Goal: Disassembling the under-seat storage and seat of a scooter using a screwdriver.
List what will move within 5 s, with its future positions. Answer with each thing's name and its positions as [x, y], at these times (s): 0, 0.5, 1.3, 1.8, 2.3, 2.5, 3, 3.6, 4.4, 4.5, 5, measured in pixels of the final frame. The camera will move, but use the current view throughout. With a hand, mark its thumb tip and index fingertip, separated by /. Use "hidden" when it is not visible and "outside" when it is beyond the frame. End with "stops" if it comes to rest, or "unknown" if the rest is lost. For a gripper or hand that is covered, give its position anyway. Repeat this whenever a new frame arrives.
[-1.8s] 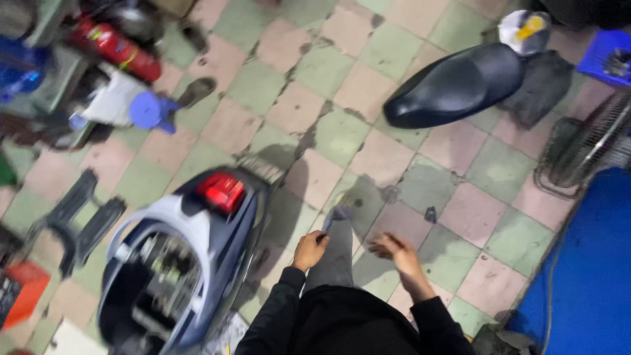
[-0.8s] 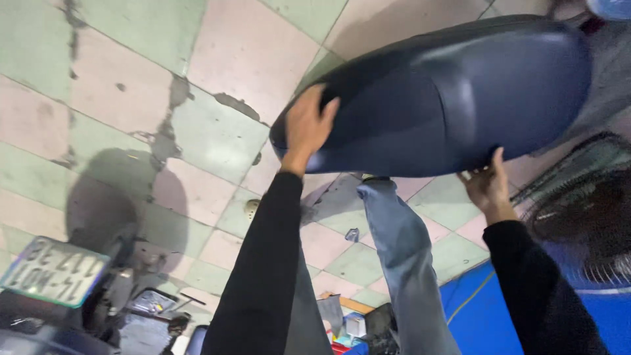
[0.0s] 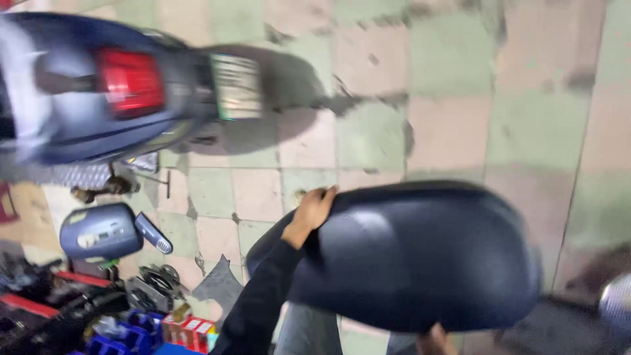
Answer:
black scooter seat: [404, 256] outside outside outside outside outside outside outside outside outside outside
under-seat storage bin: hidden hidden hidden hidden hidden hidden outside [36, 95] [3, 92] [3, 90] outside
left hand: [335, 187]/[331, 201] outside outside outside outside outside outside outside outside outside outside

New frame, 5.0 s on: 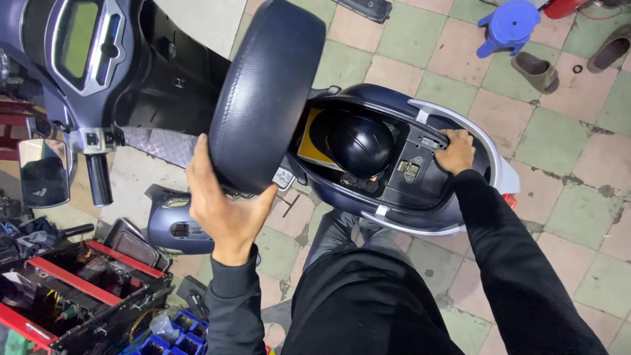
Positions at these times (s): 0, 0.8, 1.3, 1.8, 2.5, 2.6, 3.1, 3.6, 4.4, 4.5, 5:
black scooter seat: [266, 99] [254, 52] [283, 117] [287, 177] [260, 93] [236, 85] [217, 141] [217, 141] hidden hidden hidden
under-seat storage bin: [375, 153] [386, 160] [395, 166] [400, 165] [376, 157] [378, 159] [373, 158] [362, 165] hidden hidden hidden
blue-handled screwdriver: hidden hidden hidden hidden hidden hidden hidden hidden [284, 146] [282, 155] [282, 194]
left hand: [267, 175]/[201, 141] [248, 132]/[179, 70] [285, 207]/[224, 172] [294, 269]/[240, 259] [261, 187]/[198, 128] [232, 172]/[164, 115] [243, 217]/[228, 210] [273, 280]/[269, 271] [272, 183]/[273, 184] [272, 176]/[272, 174] [264, 175]/[264, 174]
right hand: [440, 151]/[439, 131] [464, 172]/[480, 181] [458, 176]/[468, 178] [463, 179]/[473, 177] [452, 172]/[461, 180] [451, 172]/[462, 183] [430, 178]/[446, 177] [301, 256]/[304, 247] [285, 149]/[291, 149] [284, 159]/[288, 160] [278, 195]/[280, 195]

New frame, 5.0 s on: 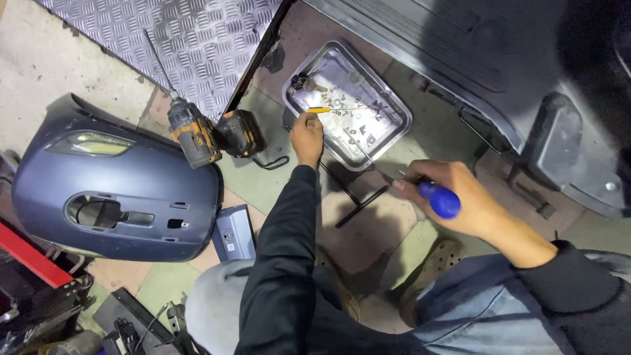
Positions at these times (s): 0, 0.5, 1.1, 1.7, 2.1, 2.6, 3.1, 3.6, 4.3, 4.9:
blue-handled screwdriver: [419, 187] [398, 193] [395, 194] [394, 194] [393, 195] [397, 199] [392, 201] [389, 194] hidden hidden
left hand: [315, 120]/[314, 117] [340, 116]/[343, 110] [347, 116]/[342, 115] [346, 117]/[348, 110] [347, 115]/[346, 115] [351, 120]/[347, 117] [329, 105]/[330, 103] [331, 103]/[328, 101] unknown
right hand: [398, 188]/[405, 189] [410, 206]/[398, 197] [411, 208]/[394, 196] [409, 212]/[394, 198] [410, 210]/[396, 198] [418, 207]/[392, 194] [409, 214]/[394, 203] [411, 210]/[398, 201] unknown

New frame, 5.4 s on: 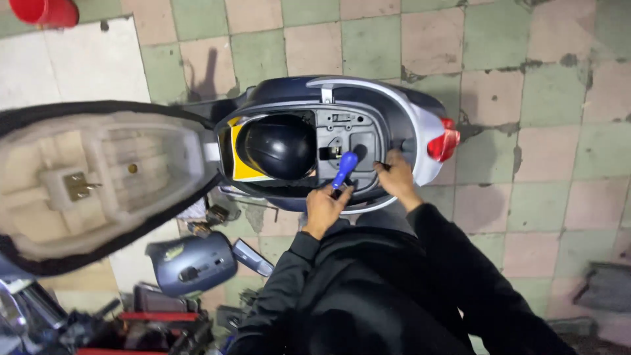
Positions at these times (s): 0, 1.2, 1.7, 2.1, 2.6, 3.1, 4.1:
under-seat storage bin: [306, 148] [301, 157] [304, 161] [306, 158] [310, 158] [315, 164] [312, 160]
blue-handled screwdriver: [341, 176] [376, 180] [383, 179] [387, 178] [336, 72] [345, 80] [347, 85]
left hand: [351, 188]/[341, 194] [376, 191]/[366, 177] [376, 188]/[368, 183] [377, 189]/[370, 182] [340, 81]/[323, 95] [354, 109]/[329, 102] [344, 104]/[336, 111]
right hand: [375, 163]/[385, 163] [362, 123]/[358, 128] [367, 135]/[360, 141] [362, 127]/[362, 132] [356, 125]/[354, 129] [352, 128]/[350, 132] [357, 116]/[360, 126]

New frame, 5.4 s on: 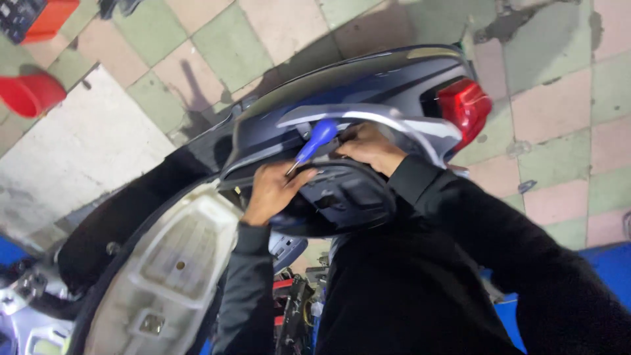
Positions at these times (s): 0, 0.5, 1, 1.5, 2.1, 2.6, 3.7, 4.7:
under-seat storage bin: [320, 197] [307, 203] [302, 196] [304, 195] [303, 197] [305, 194] [302, 195] [302, 197]
blue-handled screwdriver: [308, 152] [322, 145] [329, 197] [358, 201] [352, 209] stops
left hand: [318, 172]/[289, 184] [319, 166]/[303, 174] [321, 213]/[318, 219] [353, 214]/[342, 206] [334, 204]/[335, 198] [348, 205]/[346, 197] [331, 178]/[337, 175] [328, 182]/[336, 171]
right hand: [327, 155]/[335, 142] [333, 147]/[340, 138] [334, 142]/[342, 137] [333, 140]/[344, 134] [331, 143]/[346, 136] [339, 135]/[350, 130] [336, 136]/[346, 131] [334, 137]/[345, 129]

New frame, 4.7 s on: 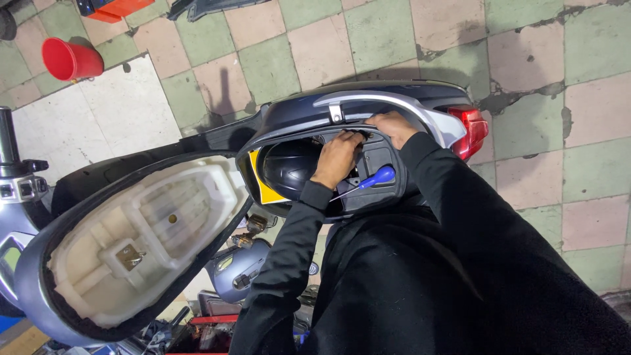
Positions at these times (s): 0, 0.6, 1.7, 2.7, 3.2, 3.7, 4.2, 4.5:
blue-handled screwdriver: [367, 183] [367, 183] [265, 180] [300, 191] [279, 201] [322, 155] [325, 155] [328, 158]
left hand: [353, 151]/[362, 142] [354, 147]/[358, 141] [254, 180]/[229, 183] [301, 190]/[278, 192] [273, 196]/[251, 196] [347, 146]/[353, 138] stops

